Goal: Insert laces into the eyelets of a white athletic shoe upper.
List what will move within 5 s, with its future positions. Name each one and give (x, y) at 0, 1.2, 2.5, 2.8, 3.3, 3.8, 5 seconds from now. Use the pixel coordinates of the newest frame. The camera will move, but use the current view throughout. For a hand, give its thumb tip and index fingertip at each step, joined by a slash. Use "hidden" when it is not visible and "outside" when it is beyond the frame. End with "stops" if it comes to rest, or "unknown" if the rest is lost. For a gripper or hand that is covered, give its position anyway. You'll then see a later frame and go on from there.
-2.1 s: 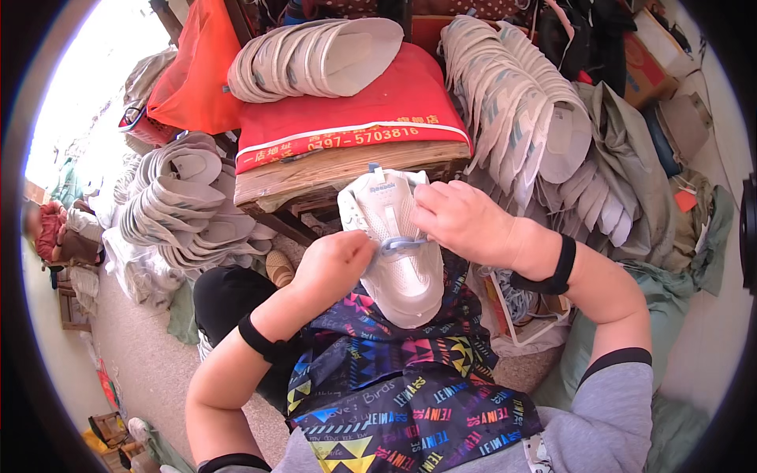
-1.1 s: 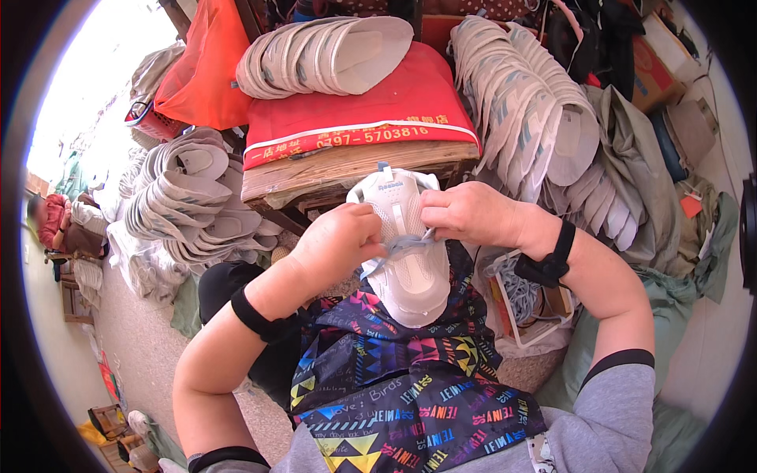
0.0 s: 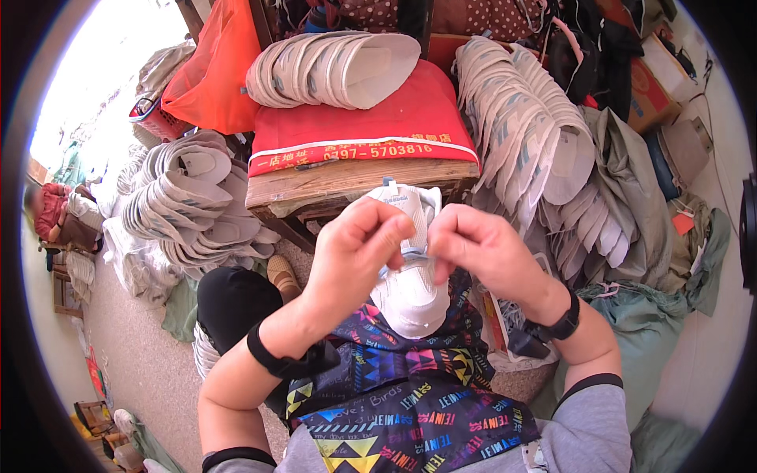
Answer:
white athletic shoe upper: (408, 263) (393, 253) (402, 264) stops
light blue shoelace: (412, 257) (531, 232) (391, 240) (428, 188) (374, 216) (404, 248) (403, 253)
left hand: (403, 223)/(404, 233) (470, 330)/(471, 334) (358, 212)/(363, 255) (334, 105)/(345, 200) (219, 157)/(241, 159) (141, 250)/(144, 243) (369, 255)/(376, 272)

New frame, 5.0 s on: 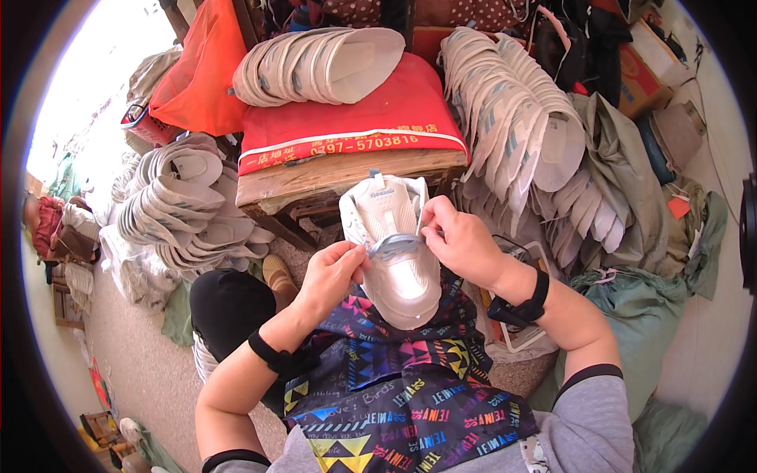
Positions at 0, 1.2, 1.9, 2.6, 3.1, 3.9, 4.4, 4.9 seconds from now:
white athletic shoe upper: (394, 251) (395, 248) (395, 265) (390, 272) (395, 247) (397, 259) (396, 266) (391, 260)
light blue shoelace: (394, 244) (386, 246) (417, 219) (393, 230) (465, 229) (398, 229) (409, 188) (394, 190)
left hand: (360, 247)/(368, 264) (377, 238)/(364, 236) (419, 223)/(413, 225) (386, 201)/(385, 187) (435, 261)/(458, 255) (377, 176)/(403, 205) (408, 173)/(430, 196) (365, 143)/(399, 162)
right hand: (426, 231)/(428, 219) (415, 230)/(425, 220) (421, 207)/(424, 214) (394, 200)/(394, 207) unknown

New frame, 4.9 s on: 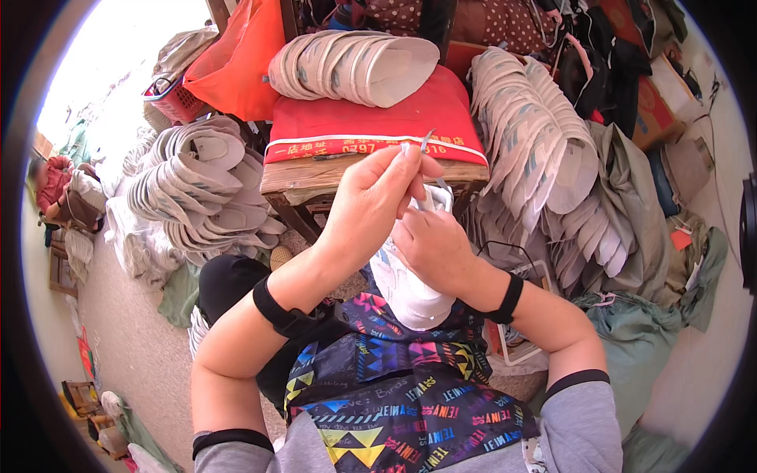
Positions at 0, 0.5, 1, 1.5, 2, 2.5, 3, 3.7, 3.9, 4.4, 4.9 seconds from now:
light blue shoelace: (426, 195) (407, 215) (413, 230) (417, 234) (412, 239) (414, 242) stops
left hand: (413, 147)/(439, 169) (394, 156)/(423, 173) (215, 194)/(224, 189) (134, 215)/(138, 210) (363, 221)/(373, 223) (379, 235)/(383, 247) (387, 238)/(381, 249) (396, 232)/(389, 250) (390, 242)/(381, 246) (388, 239)/(392, 220) (395, 237)/(389, 234)
right hand: (402, 249)/(403, 234) (403, 246)/(408, 245) (533, 150)/(535, 170) (658, 183)/(654, 173) (457, 219)/(451, 224) (448, 240)/(450, 248) (451, 236)/(459, 234) (449, 228)/(453, 224) (438, 224)/(445, 224) (445, 232)/(449, 220) (438, 221)/(440, 222)

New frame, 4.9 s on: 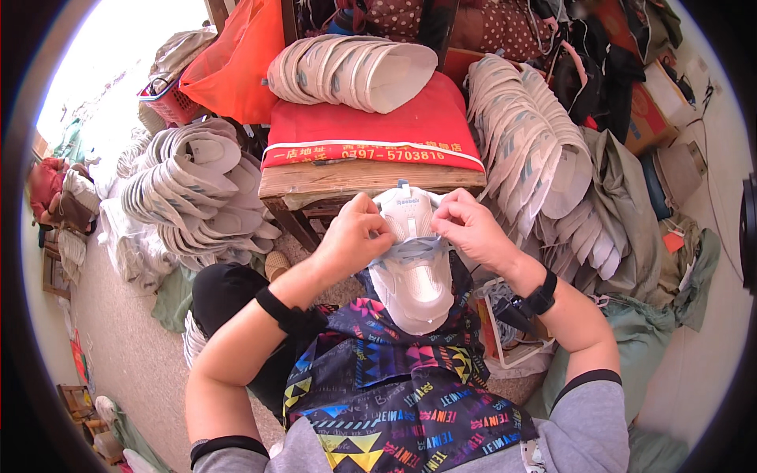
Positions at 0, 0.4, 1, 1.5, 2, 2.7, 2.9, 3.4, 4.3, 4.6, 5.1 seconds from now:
light blue shoelace: (412, 250) (401, 249) (396, 250) (399, 251) (401, 251) (420, 246) (421, 244) (417, 247) (424, 237) (419, 239) (413, 241)
left hand: (393, 242)/(387, 239) (362, 200)/(374, 213) (351, 227)/(365, 225) (364, 247)/(368, 219) (372, 237)/(377, 231) (397, 233)/(396, 227) (402, 235)/(403, 227) (403, 231)/(405, 227) (391, 240)/(385, 239) (379, 228)/(378, 215) (399, 216)/(391, 215)
right hand: (434, 226)/(437, 227) (430, 221)/(428, 220) (423, 224)/(423, 212) (397, 212)/(397, 201) (407, 223)/(403, 215) (385, 189)/(390, 181) (400, 180)/(403, 178) (432, 237)/(439, 232) (615, 172)/(619, 178) (584, 191)/(589, 180) (428, 254)/(436, 243)

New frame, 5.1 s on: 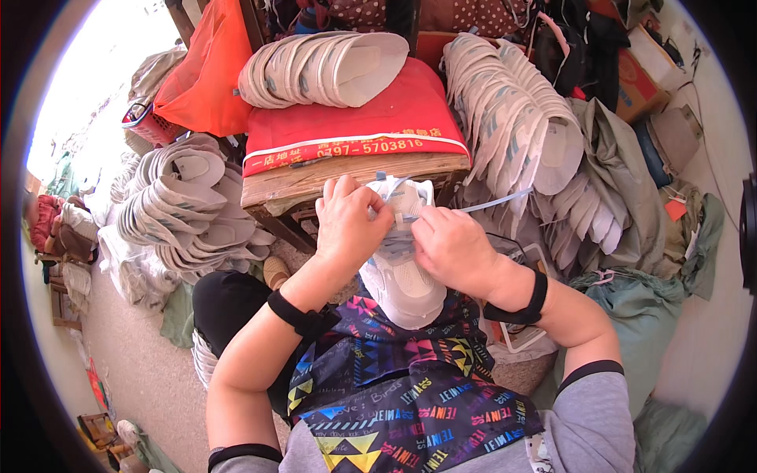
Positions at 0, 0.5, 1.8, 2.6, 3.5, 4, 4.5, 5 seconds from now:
left hand: (383, 210)/(374, 209) (236, 202)/(228, 207) (380, 237)/(373, 235) (370, 228)/(367, 215) (374, 233)/(370, 224) (334, 220)/(330, 235) (154, 240)/(156, 231) (168, 246)/(172, 232)
right hand: (417, 245)/(423, 234) (444, 246)/(441, 246) (415, 209)/(416, 204) (418, 229)/(422, 212) (417, 230)/(417, 229) (412, 216)/(419, 213) (520, 198)/(520, 197) (595, 204)/(593, 195)

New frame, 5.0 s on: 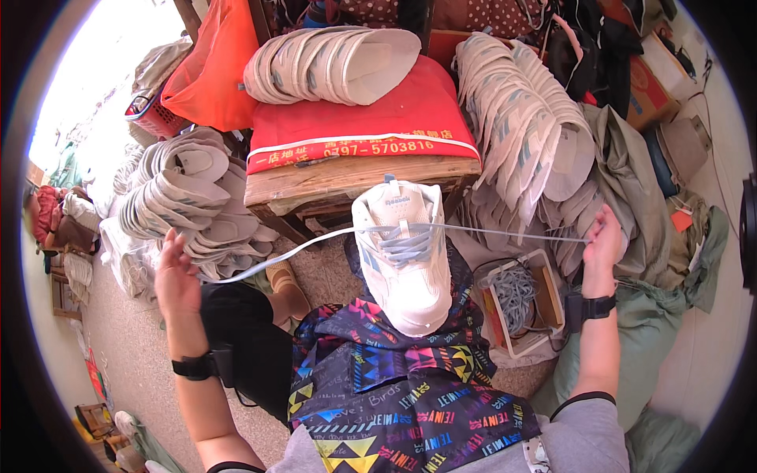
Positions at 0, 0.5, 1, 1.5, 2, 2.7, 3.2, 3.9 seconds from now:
light blue shoelace: (402, 241) (403, 241) (403, 241) (404, 242) (407, 241) (404, 243) (390, 256) (401, 238)
left hand: (169, 243)/(173, 229) (355, 223)/(359, 225) (367, 237)/(365, 244) (366, 242)/(356, 250) (370, 237)/(359, 237) (380, 232)/(373, 231) (374, 178)/(386, 175) (348, 240)/(343, 238)
right hand: (604, 213)/(602, 203) (444, 223)/(441, 225) (444, 224)/(450, 225) (448, 230)/(448, 224) (445, 220)/(439, 210) (427, 218)/(432, 216) (384, 222)/(388, 235) (442, 209)/(441, 204)

